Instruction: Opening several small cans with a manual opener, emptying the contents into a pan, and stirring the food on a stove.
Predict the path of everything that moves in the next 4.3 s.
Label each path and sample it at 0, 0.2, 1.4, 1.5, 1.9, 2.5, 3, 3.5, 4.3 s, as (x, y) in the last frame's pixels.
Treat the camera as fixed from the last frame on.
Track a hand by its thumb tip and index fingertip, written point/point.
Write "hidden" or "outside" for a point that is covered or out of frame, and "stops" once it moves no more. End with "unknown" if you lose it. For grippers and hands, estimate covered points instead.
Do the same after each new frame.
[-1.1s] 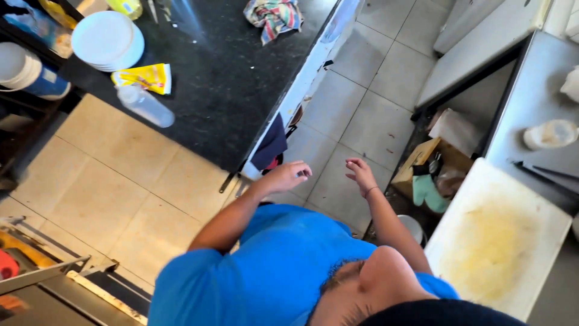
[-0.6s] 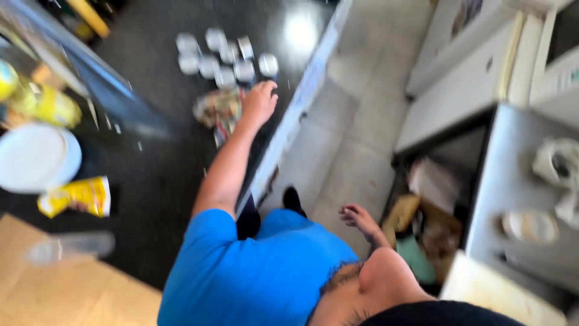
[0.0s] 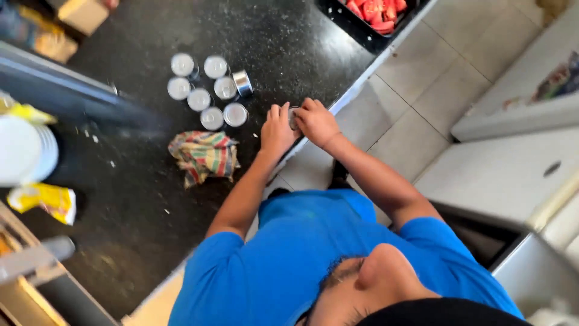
small silver pull-tab can: (295, 118) (296, 115) (306, 95) (307, 96) (305, 95) (301, 92) (297, 93) (294, 97) (293, 98)
left hand: (298, 130)/(288, 103) (291, 121)/(284, 107) (298, 99)/(295, 98) (303, 99)/(297, 97) (315, 100)/(299, 96) (304, 96)/(297, 92) (306, 98)/(294, 84) (316, 101)/(295, 88) (317, 104)/(297, 89)
right hand: (298, 119)/(297, 113) (290, 115)/(294, 111) (308, 110)/(309, 111) (310, 112)/(311, 110) (304, 100)/(310, 99) (309, 113)/(315, 99) (308, 109)/(308, 102) (304, 91)/(302, 94) (304, 99)/(309, 99)

